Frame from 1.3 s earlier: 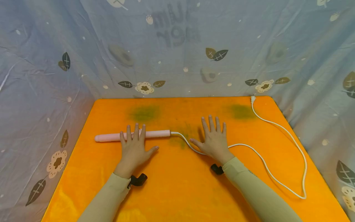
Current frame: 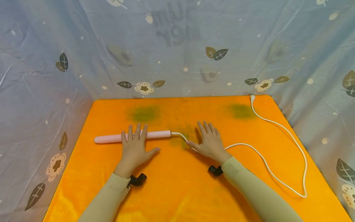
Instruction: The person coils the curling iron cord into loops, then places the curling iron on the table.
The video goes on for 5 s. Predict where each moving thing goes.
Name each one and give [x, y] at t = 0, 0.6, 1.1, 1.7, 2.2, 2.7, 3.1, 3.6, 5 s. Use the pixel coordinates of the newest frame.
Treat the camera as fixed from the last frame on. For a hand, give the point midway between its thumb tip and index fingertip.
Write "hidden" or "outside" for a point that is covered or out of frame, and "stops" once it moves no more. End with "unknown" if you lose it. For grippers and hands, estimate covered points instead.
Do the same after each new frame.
pink curling iron: [133, 137] [133, 137] [133, 138] [133, 137] [134, 135] [135, 134] [140, 134] [147, 137] [149, 135]
white power cord: [267, 167] [267, 167] [267, 167] [268, 167] [268, 168] [267, 167] [274, 175] [288, 180] [279, 153]
left hand: [154, 137] [158, 136] [157, 136] [156, 136] [155, 133] [155, 129] [160, 128] [169, 135] [169, 133]
right hand: [194, 132] [190, 141] [191, 146] [192, 146] [193, 145] [195, 144] [189, 148] [181, 150] [185, 145]

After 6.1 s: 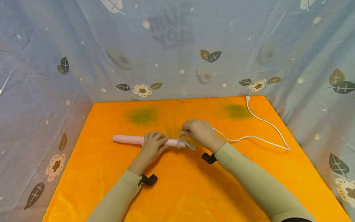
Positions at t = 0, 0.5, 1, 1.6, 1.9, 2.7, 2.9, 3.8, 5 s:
pink curling iron: [149, 142] [149, 143] [147, 140] [146, 135] [146, 135] [146, 139] [146, 140] [150, 146] [142, 133]
white power cord: [258, 138] [257, 136] [252, 132] [242, 145] [237, 147] [230, 125] [229, 122] [229, 127] [195, 139]
left hand: [171, 143] [169, 146] [167, 141] [166, 133] [165, 130] [168, 137] [168, 138] [170, 147] [160, 126]
right hand: [182, 136] [183, 132] [185, 140] [181, 148] [182, 151] [181, 144] [180, 141] [183, 130] [178, 151]

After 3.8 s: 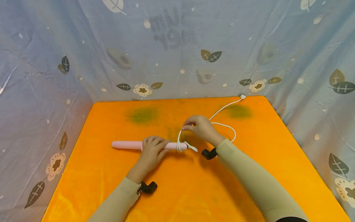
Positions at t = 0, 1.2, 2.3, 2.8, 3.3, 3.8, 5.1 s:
pink curling iron: [150, 146] [142, 133] [143, 141] [151, 149] [153, 151] [150, 144] [148, 141]
white power cord: [229, 126] [195, 139] [185, 155] [188, 132] [190, 132] [188, 143] [179, 138]
left hand: [170, 147] [160, 126] [165, 137] [172, 150] [173, 154] [169, 145] [169, 137]
right hand: [183, 129] [179, 151] [175, 141] [184, 123] [189, 126] [187, 137] [182, 149]

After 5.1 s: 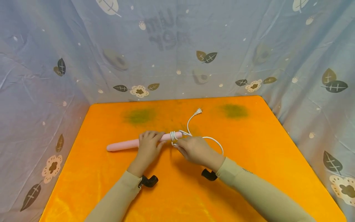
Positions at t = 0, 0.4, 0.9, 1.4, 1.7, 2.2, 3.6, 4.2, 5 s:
pink curling iron: [145, 142] [148, 148] [150, 151] [146, 145] [135, 137] [134, 135] [149, 148] [152, 154] [143, 142]
white power cord: [175, 138] [178, 147] [177, 149] [171, 142] [170, 126] [175, 121] [178, 145] [178, 156] [167, 136]
left hand: [166, 138] [170, 148] [170, 153] [164, 145] [151, 131] [150, 127] [172, 146] [174, 157] [163, 138]
right hand: [178, 149] [179, 141] [180, 136] [181, 143] [190, 144] [201, 131] [172, 134] [182, 121] [181, 145]

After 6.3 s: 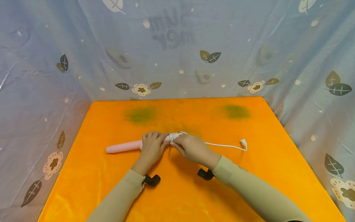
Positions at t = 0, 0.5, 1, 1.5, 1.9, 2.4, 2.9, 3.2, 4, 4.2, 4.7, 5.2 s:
pink curling iron: [145, 143] [149, 149] [147, 152] [150, 152] [147, 142] [144, 139] [143, 139] [143, 143] [149, 152] [151, 154] [150, 150] [148, 146]
white power cord: [174, 137] [176, 148] [175, 153] [176, 152] [171, 137] [169, 131] [169, 131] [171, 136] [176, 151] [177, 156] [174, 151] [171, 143]
left hand: [169, 139] [172, 149] [170, 154] [170, 153] [167, 140] [163, 133] [163, 133] [166, 138] [171, 152] [172, 156] [168, 152] [166, 145]
right hand: [175, 148] [175, 134] [177, 131] [178, 134] [178, 143] [174, 150] [175, 153] [174, 144] [178, 131] [179, 130] [180, 135] [182, 143]

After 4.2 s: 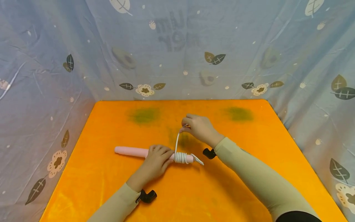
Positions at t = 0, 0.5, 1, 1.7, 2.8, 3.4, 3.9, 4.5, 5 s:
pink curling iron: [154, 154] [153, 151] [152, 147] [149, 141] [149, 147] [151, 149] [153, 150] [155, 152] [152, 144]
white power cord: [180, 157] [177, 152] [174, 144] [173, 134] [173, 145] [178, 148] [179, 150] [179, 152] [175, 141]
left hand: [175, 156] [172, 153] [170, 146] [168, 136] [169, 144] [171, 148] [170, 151] [170, 153] [168, 144]
right hand: [183, 131] [183, 136] [186, 144] [179, 158] [176, 148] [180, 141] [181, 135] [184, 136] [179, 152]

